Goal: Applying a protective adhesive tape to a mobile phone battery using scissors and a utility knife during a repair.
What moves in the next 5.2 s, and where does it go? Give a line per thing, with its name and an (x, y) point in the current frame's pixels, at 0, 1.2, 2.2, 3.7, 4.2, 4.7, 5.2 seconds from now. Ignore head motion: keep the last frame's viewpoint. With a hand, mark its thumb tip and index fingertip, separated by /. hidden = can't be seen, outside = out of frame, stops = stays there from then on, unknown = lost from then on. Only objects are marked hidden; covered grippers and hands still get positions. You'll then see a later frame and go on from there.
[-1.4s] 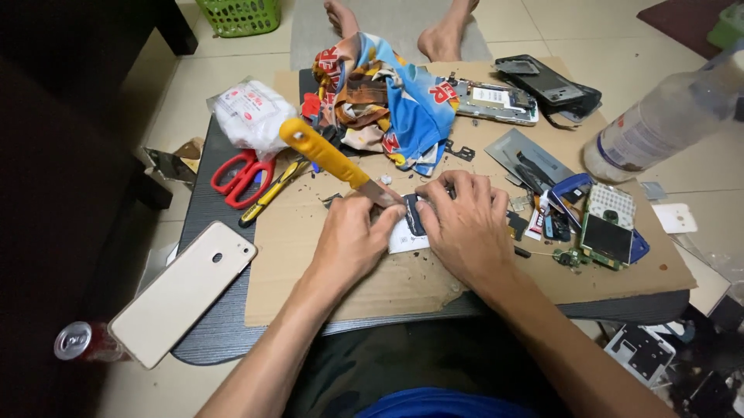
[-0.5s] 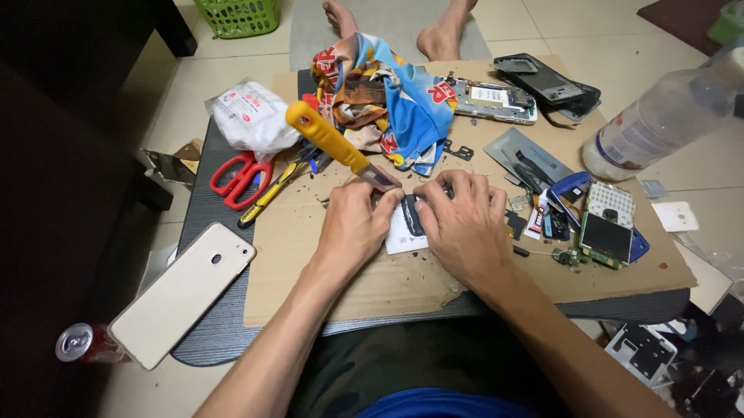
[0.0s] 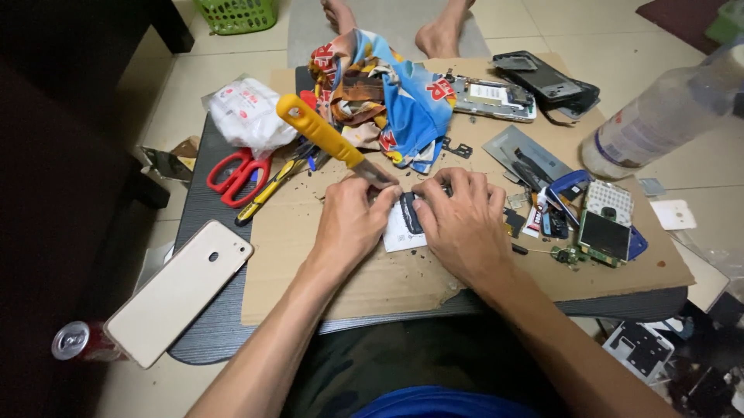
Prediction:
yellow-handled knife: (336, 146) (297, 138) (289, 191) (285, 218) stops
colorful printed cloth: (381, 95) (381, 95) (375, 89) (405, 80) (431, 84) stops
large black sheet: (302, 79) (302, 79) (302, 79) (302, 79) (302, 79) (302, 79) (330, 101)
left hand: (395, 192)/(395, 191) (383, 170)/(386, 171) (349, 151)/(374, 172) (354, 159)/(359, 152) (351, 149)/(348, 133) (340, 156)/(338, 130) (335, 150)/(346, 129)
right hand: (419, 200)/(418, 192) (422, 192)/(425, 185) (394, 165)/(384, 155) (433, 117)/(447, 86) (387, 151)/(371, 151) (385, 141)/(373, 139) (390, 128)/(387, 131)

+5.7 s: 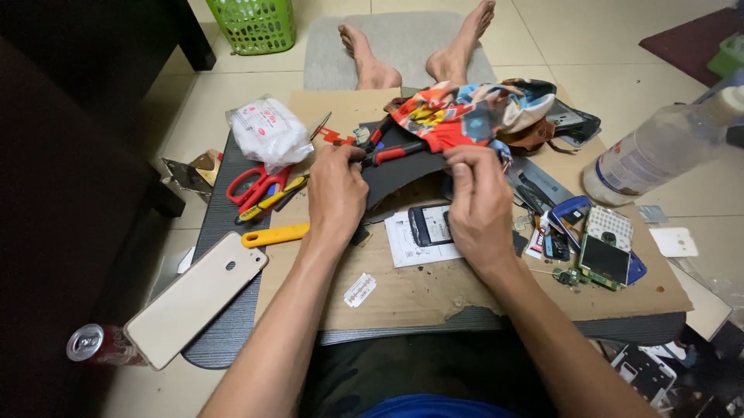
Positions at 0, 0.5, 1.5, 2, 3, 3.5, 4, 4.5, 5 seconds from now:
large black sheet: (401, 163) (454, 143) (371, 164) (440, 136) (469, 121) (479, 108) (472, 118) (472, 118) (494, 107)
red-handled scissors: (263, 183) (263, 183) (263, 183) (272, 173) (338, 175) (397, 203) (406, 202) (406, 206) (403, 208)
left hand: (353, 165)/(363, 156) (355, 168)/(364, 164) (342, 168)/(348, 158) (256, 177)/(252, 173) (347, 190)/(334, 190) (429, 206)/(397, 219) (431, 215)/(411, 226) (428, 221)/(414, 232) (424, 220)/(409, 235)
right hand: (467, 161)/(448, 159) (545, 147)/(530, 138) (429, 149)/(422, 171) (441, 149)/(452, 173) (459, 133)/(452, 159) (447, 110)/(448, 135) (434, 127)/(431, 140) (436, 133)/(434, 141) (463, 119)/(465, 134)

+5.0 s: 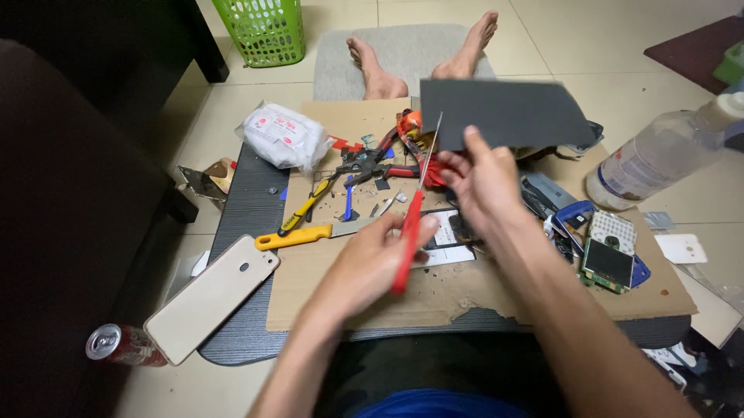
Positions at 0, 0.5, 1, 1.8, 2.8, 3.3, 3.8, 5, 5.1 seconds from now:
large black sheet: (502, 114) (448, 120) (439, 132) (451, 119) (399, 105) stops
red-handled scissors: (415, 209) (390, 220) (397, 222) (392, 217) (350, 183) (345, 188) stops
left hand: (436, 220)/(419, 236) (393, 232)/(403, 251) (407, 238)/(408, 246) (405, 229)/(400, 248) (349, 205)/(328, 191) (402, 228)/(404, 188) (440, 216)/(435, 194) (427, 231)/(429, 237) (433, 248)/(432, 255)
right hand: (472, 126)/(474, 140) (472, 125)/(480, 143) (461, 139)/(461, 155) (462, 134)/(461, 136) (418, 201)/(433, 191) (426, 190)/(421, 179) (428, 196)/(423, 194) (431, 211)/(435, 213) (431, 211)/(437, 213)

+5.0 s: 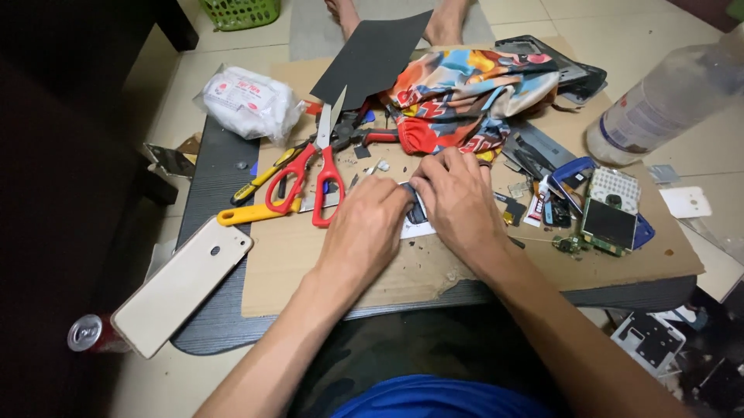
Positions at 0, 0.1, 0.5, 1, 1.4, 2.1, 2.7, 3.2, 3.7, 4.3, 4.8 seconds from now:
left hand: (406, 202)/(409, 208) (412, 220)/(413, 227) (413, 220)/(418, 223) (403, 220)/(410, 223) (405, 219)/(409, 222) (394, 207)/(400, 209) (387, 195)/(382, 194) (397, 195)/(392, 191) (397, 200)/(395, 207) (395, 197)/(394, 204) (396, 204)/(393, 208)

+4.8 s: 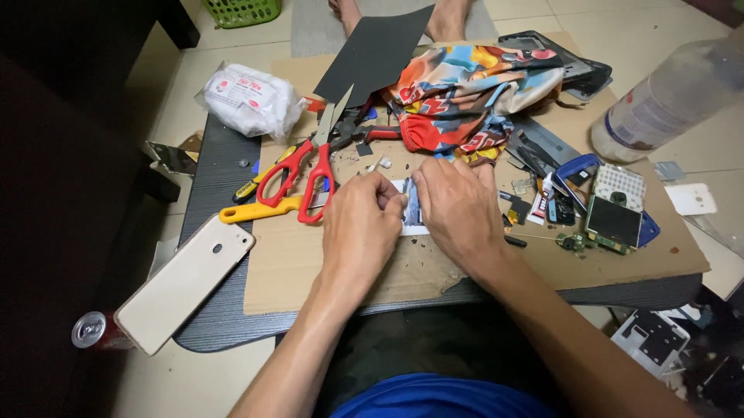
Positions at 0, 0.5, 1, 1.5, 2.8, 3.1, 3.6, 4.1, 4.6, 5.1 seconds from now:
small yellow and black sheet piece: hidden (339, 167) (355, 155) (340, 153) hidden hidden hidden hidden hidden hidden
left hand: (398, 201)/(395, 206) (329, 148)/(325, 149) (342, 140)/(346, 149) (330, 140)/(331, 144) (390, 200)/(389, 207) (389, 206)/(387, 210) (392, 191)/(391, 198) (391, 207)/(388, 215) (392, 190)/(390, 199) (391, 212)/(386, 218)
right hand: (412, 168)/(423, 185) (418, 163)/(420, 159) (398, 205)/(375, 177) (424, 164)/(411, 143) (410, 197)/(405, 192) (410, 190)/(405, 191) stops

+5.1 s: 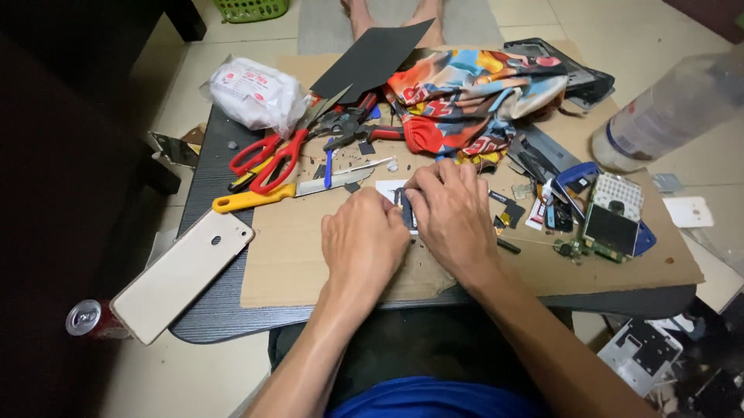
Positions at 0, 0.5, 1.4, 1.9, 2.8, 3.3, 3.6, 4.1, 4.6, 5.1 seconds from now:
left hand: (392, 214)/(387, 220) (395, 195)/(391, 202) (394, 193)/(390, 197) (395, 207)/(392, 212) (392, 203)/(389, 209) (390, 202)/(386, 208) (391, 207)/(389, 211) (394, 187)/(391, 192) (391, 197)/(389, 203) (370, 185)/(368, 185)

